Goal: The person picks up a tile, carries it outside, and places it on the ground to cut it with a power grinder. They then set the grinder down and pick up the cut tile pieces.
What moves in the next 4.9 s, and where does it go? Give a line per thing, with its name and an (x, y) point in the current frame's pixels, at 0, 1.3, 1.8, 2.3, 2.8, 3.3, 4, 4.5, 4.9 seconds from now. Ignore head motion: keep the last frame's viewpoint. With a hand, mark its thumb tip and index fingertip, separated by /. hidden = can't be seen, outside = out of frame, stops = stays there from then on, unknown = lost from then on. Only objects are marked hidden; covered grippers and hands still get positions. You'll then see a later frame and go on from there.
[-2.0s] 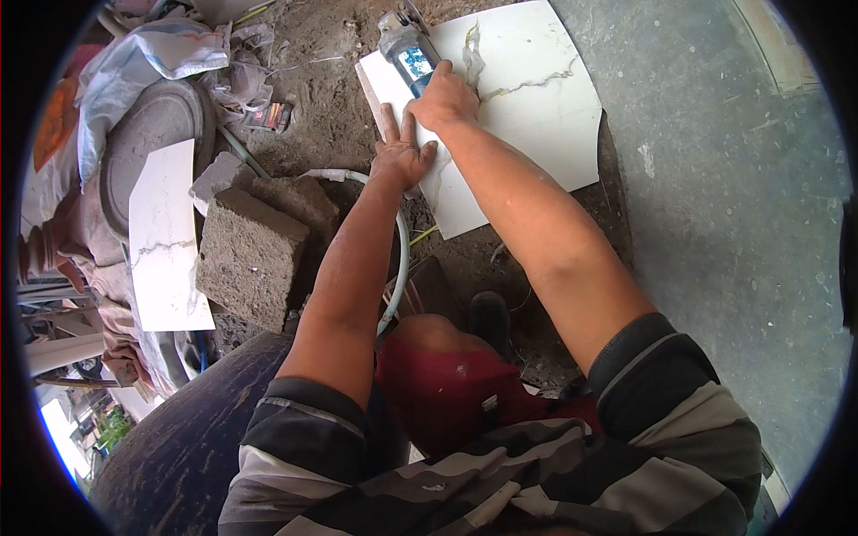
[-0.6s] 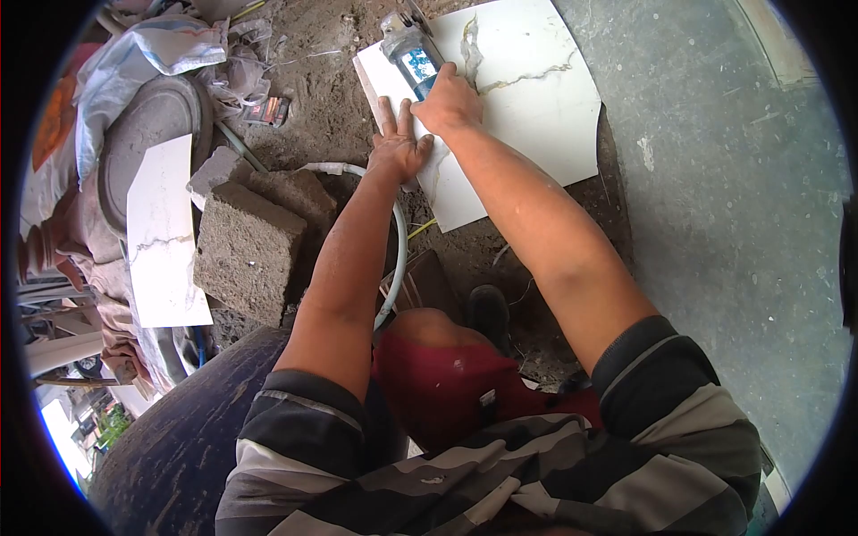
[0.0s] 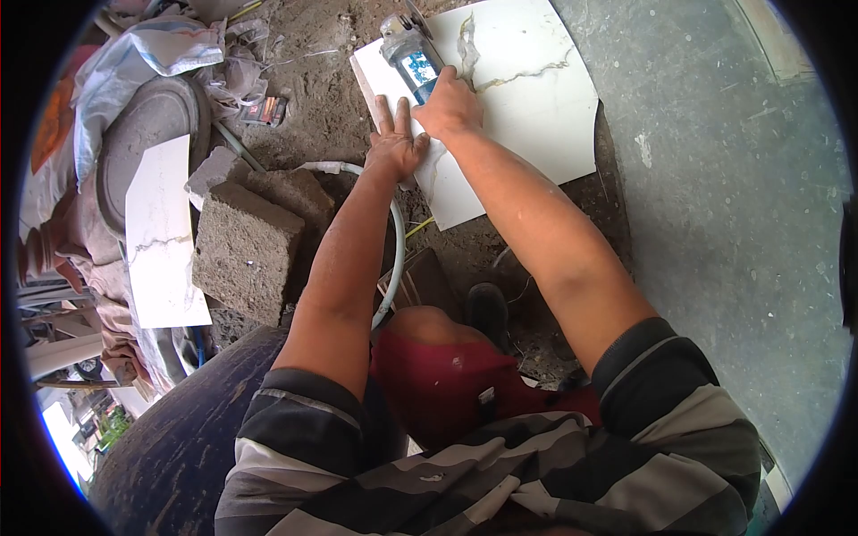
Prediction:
blue and silver angle grinder: (418, 67) (421, 75) (423, 78) (425, 82) (427, 85) (429, 89) (432, 96) (435, 100) (435, 103)
right hand: (419, 108)/(451, 82) (423, 120)/(454, 91) (425, 123)/(456, 94) (426, 127)/(457, 98) (427, 131)/(459, 102) (427, 137)/(463, 107) (430, 141)/(465, 113) (433, 146)/(467, 117) (435, 148)/(468, 119)

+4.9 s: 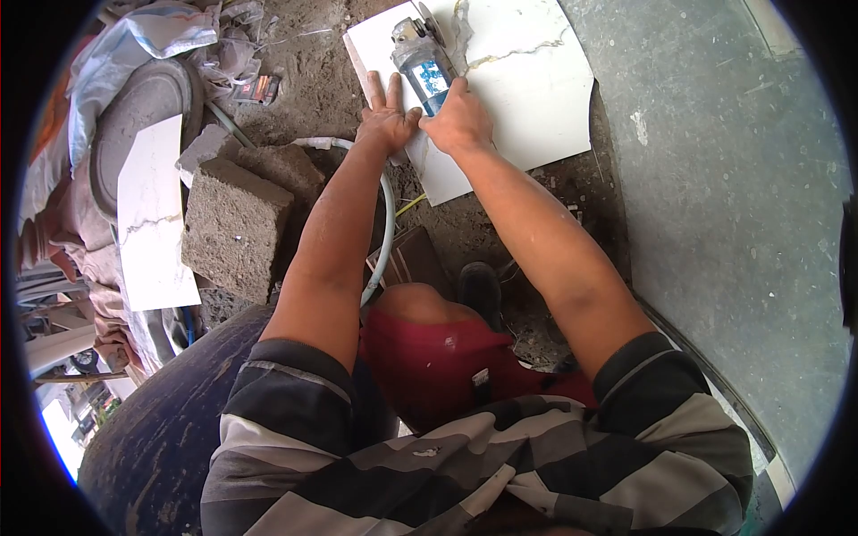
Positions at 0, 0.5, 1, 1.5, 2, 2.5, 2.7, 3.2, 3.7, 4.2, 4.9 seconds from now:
blue and silver angle grinder: (428, 76) (430, 81) (433, 87) (436, 90) (438, 95) (442, 100) (444, 104) (446, 108) (447, 113) (450, 117) (453, 123)
right hand: (426, 122)/(461, 93) (429, 126)/(463, 97) (432, 131)/(466, 104) (434, 137)/(467, 107) (437, 141)/(470, 113) (441, 146)/(474, 118) (443, 151)/(475, 121) (447, 154)/(477, 125) (447, 158)/(479, 129) (450, 163)/(481, 134) (452, 169)/(483, 139)

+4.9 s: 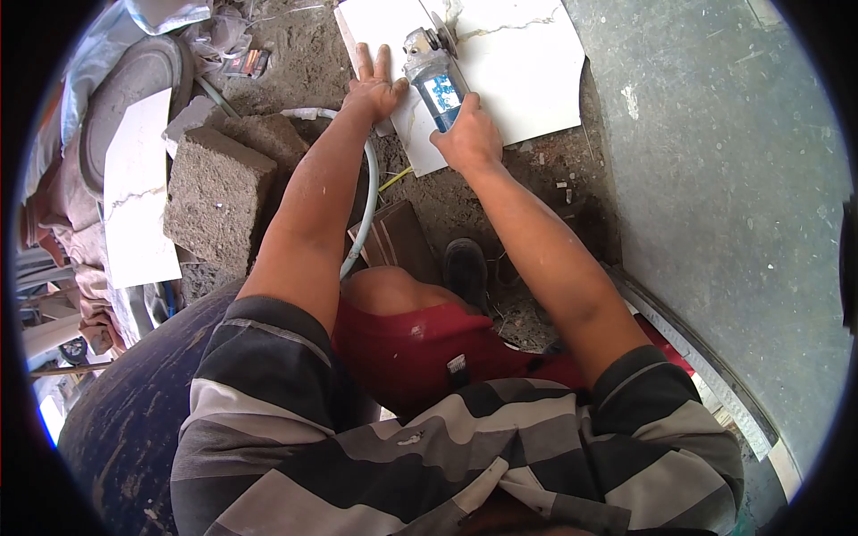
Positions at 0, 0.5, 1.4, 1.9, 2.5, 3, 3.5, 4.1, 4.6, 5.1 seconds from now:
blue and silver angle grinder: (440, 91) (441, 95) (445, 103) (448, 106) (448, 109) (450, 111) (452, 117) (456, 124) (457, 128) (459, 133)
right hand: (438, 137)/(471, 108) (441, 141)/(472, 112) (443, 148)/(476, 120) (445, 152)/(477, 123) (447, 153)/(477, 128) (448, 157)/(480, 129) (453, 161)/(482, 134) (453, 170)/(484, 141) (455, 172)/(485, 147) (458, 176)/(488, 151)

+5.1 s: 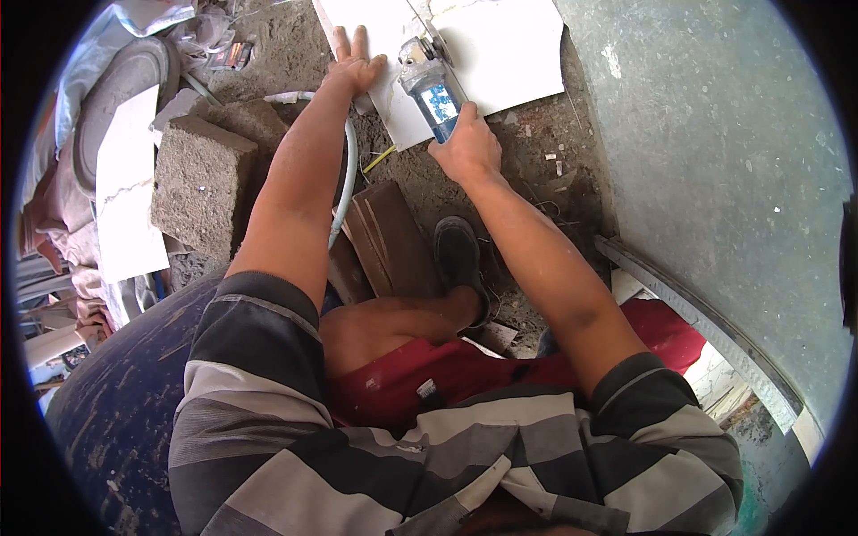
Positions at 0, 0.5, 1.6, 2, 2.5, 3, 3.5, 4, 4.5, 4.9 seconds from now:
blue and silver angle grinder: (437, 102) (441, 110) (450, 126) (453, 131) (456, 136) (459, 143) (463, 150) (465, 153) (468, 161) (471, 167)
right hand: (438, 145)/(468, 119) (441, 153)/(472, 124) (452, 167)/(479, 139) (455, 171)/(482, 144) (457, 177)/(485, 150) (460, 183)/(487, 156) (465, 188)/(491, 161) (466, 193)/(492, 166) (468, 200)/(496, 172) (471, 204)/(498, 176)

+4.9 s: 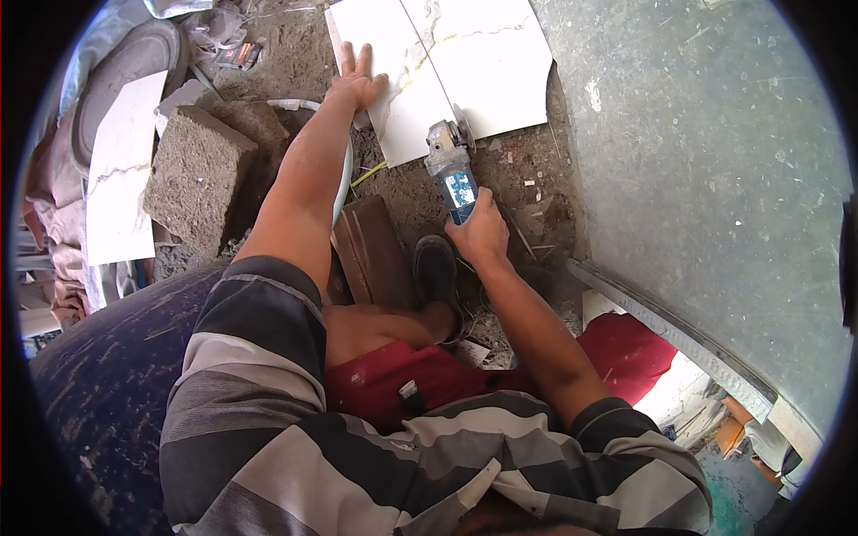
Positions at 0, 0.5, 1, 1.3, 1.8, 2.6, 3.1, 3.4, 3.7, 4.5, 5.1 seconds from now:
blue and silver angle grinder: (457, 186) (460, 193) (481, 204) (439, 57) outside (378, 1) (378, 1) outside outside (377, 2) (378, 7)
right hand: (455, 221)/(481, 196) (457, 226)/(484, 201) (471, 238)/(500, 209) (430, 103)/(465, 78) (383, 36)/(409, 13) (378, 35)/(407, 12) (376, 36)/(407, 12) (380, 35)/(407, 12) (379, 35)/(407, 12) (373, 36)/(405, 13) (371, 44)/(407, 19)

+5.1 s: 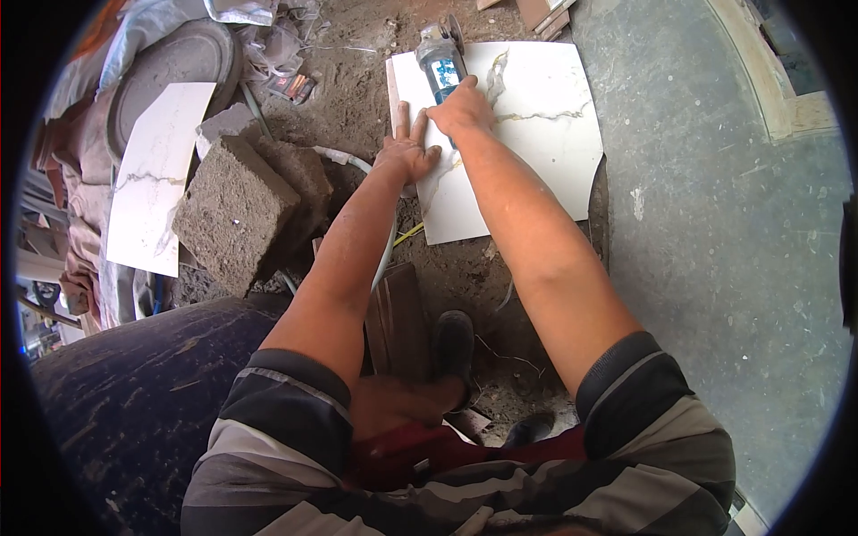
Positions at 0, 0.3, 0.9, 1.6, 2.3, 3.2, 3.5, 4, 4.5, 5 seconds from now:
blue and silver angle grinder: (444, 72) (441, 79) (443, 84) (445, 90) (447, 98) (451, 113) (454, 118) (456, 124) (460, 133) (463, 147)

